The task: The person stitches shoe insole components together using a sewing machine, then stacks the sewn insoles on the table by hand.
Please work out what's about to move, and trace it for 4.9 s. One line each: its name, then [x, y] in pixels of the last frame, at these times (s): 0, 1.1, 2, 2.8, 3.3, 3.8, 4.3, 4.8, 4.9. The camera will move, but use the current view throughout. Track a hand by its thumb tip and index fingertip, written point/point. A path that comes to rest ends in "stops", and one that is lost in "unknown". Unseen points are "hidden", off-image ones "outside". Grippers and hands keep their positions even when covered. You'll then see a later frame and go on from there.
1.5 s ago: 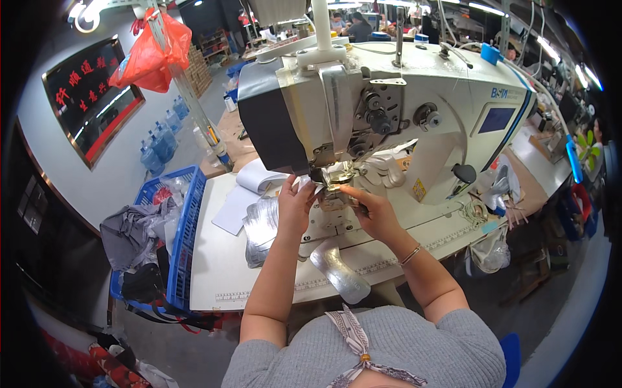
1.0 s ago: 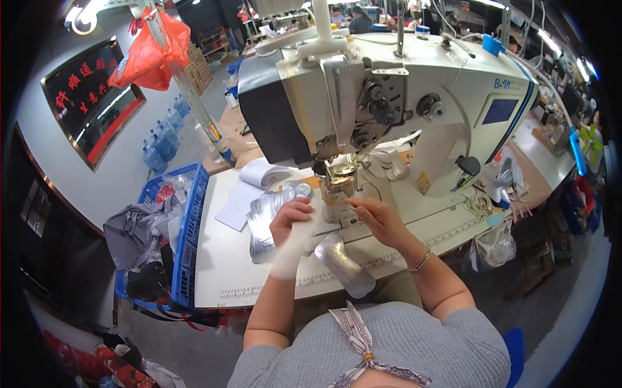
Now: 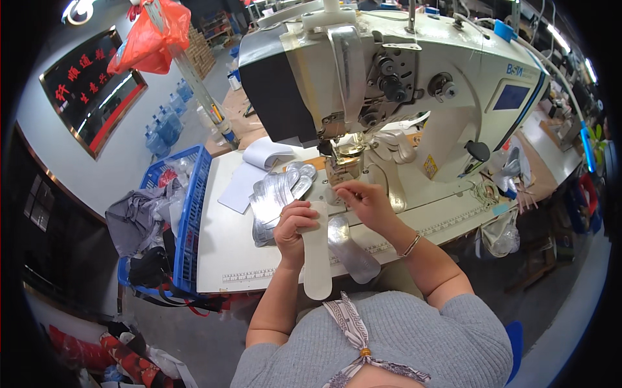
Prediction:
silver insole with pale backing: [352, 251] [340, 229] [336, 191] [335, 179] [310, 161] [329, 198] [338, 181] [321, 168] [317, 168]
small dark thread snips: [354, 195] [390, 195] [364, 174] [362, 175] [353, 172] [355, 172] [360, 172] stops
left hand: [323, 223]/[314, 223] [335, 220]/[323, 202] [330, 180]/[322, 169] [330, 175]/[327, 164] [318, 157]/[311, 146] [353, 207]/[334, 202] [337, 202]/[337, 196] [324, 164]/[324, 160] [323, 161]/[322, 157]
right hand: [339, 195]/[337, 189] [380, 191]/[376, 187] [364, 175]/[351, 159] stops

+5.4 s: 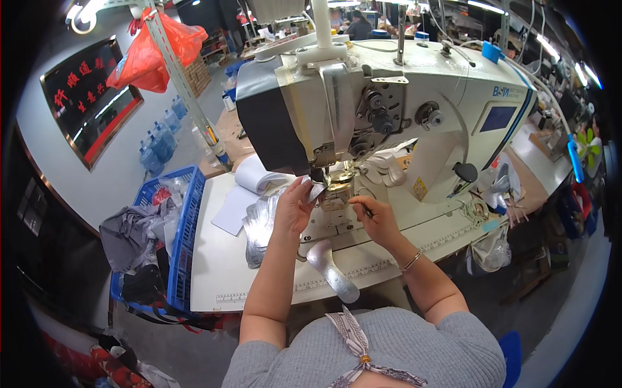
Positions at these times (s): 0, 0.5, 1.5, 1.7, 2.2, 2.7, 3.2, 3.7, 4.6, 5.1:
silver insole with pale backing: [313, 191] [303, 258] [276, 222] hidden hidden hidden hidden hidden hidden hidden
silver insole with pale backing: [332, 272] [332, 272] [332, 272] [336, 271] [334, 222] [327, 218] [337, 205] [323, 201] [306, 224] [336, 213]
small dark thread snips: [366, 210] [355, 225] [358, 219] [365, 218] [394, 220] [375, 215] [346, 199] stops
left hand: [305, 181]/[305, 175] [314, 238]/[304, 240] [301, 248]/[287, 233] [328, 261]/[314, 243] [313, 193]/[319, 198] [317, 191]/[318, 189] [341, 221]/[334, 214] [321, 198]/[317, 185] [325, 206]/[310, 206] [349, 244]/[331, 228]
right hand: [355, 208]/[351, 201] [344, 227]/[339, 217] [347, 219]/[348, 212] [355, 219]/[355, 210] [389, 218]/[386, 210] [365, 212]/[361, 196] [351, 201]/[336, 188] [349, 199]/[337, 187] stops

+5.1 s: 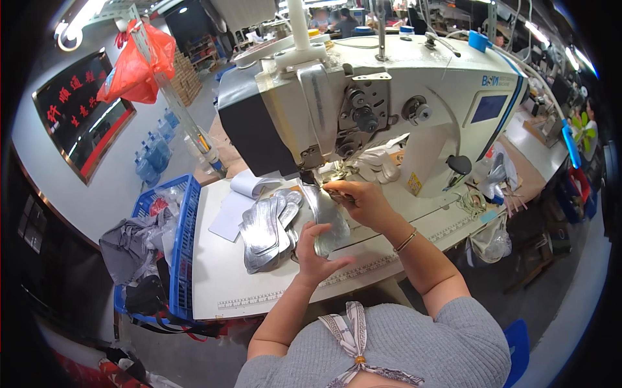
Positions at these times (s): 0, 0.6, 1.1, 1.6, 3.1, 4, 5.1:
silver insole with pale backing: [327, 215] [308, 196] [296, 189] [281, 244] hidden hidden hidden
stack of silver insoles: [268, 231] [268, 231] [268, 231] [268, 231] [268, 227] [235, 257] [232, 258]
small dark thread snips: [340, 197] [343, 198] [346, 201] [344, 217] [364, 244] stops
left hand: [345, 244]/[326, 228] [309, 192]/[307, 187] [300, 182]/[299, 176] [301, 222]/[294, 222] [272, 213]/[268, 207] [257, 260]/[247, 245] [257, 271]/[245, 251]
right hand: [340, 197]/[329, 186] [342, 197]/[329, 185] [344, 199]/[333, 187] [336, 219]/[332, 210] [272, 214]/[296, 194] [246, 226]/[244, 218] [229, 202]/[223, 193]

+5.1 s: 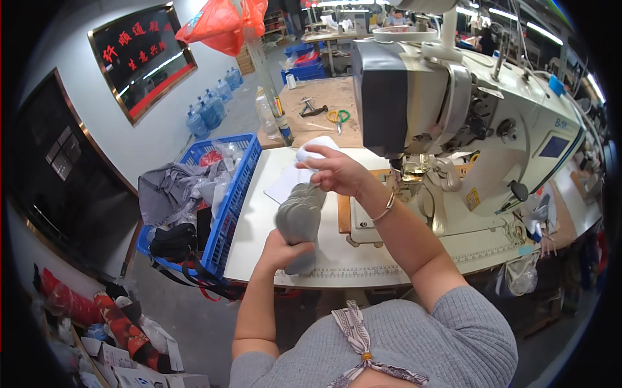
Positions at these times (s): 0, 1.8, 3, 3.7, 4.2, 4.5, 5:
stack of beige-gold insoles: [444, 177] [444, 177] [425, 186] [424, 190] [431, 203] [431, 232] [348, 250]
left hand: [308, 244]/[300, 221] [280, 360]/[278, 360] [430, 198]/[403, 162] [428, 184]/[417, 177] [432, 178]/[429, 178] [428, 229]/[431, 220] [325, 237]/[339, 222]
right hand: [307, 168]/[298, 158] [351, 280]/[338, 267] [421, 169]/[424, 164] [437, 186]/[443, 172] [448, 181]/[450, 171] [444, 179]/[446, 173] [375, 259]/[370, 244]

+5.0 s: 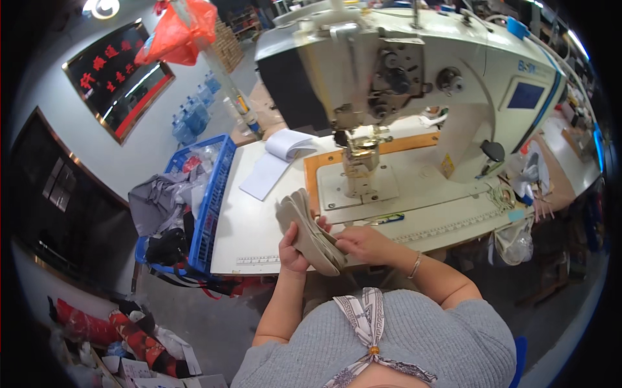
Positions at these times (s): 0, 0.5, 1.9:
stack of beige-gold insoles: [310, 233] [317, 226] [309, 213]
small dark thread snips: [387, 219] [404, 220] hidden
left hand: [292, 223]/[307, 207] [341, 237]/[323, 202] [316, 226]/[308, 205]
right hand: [345, 239]/[338, 225] [412, 226]/[405, 216] [316, 204]/[315, 182]

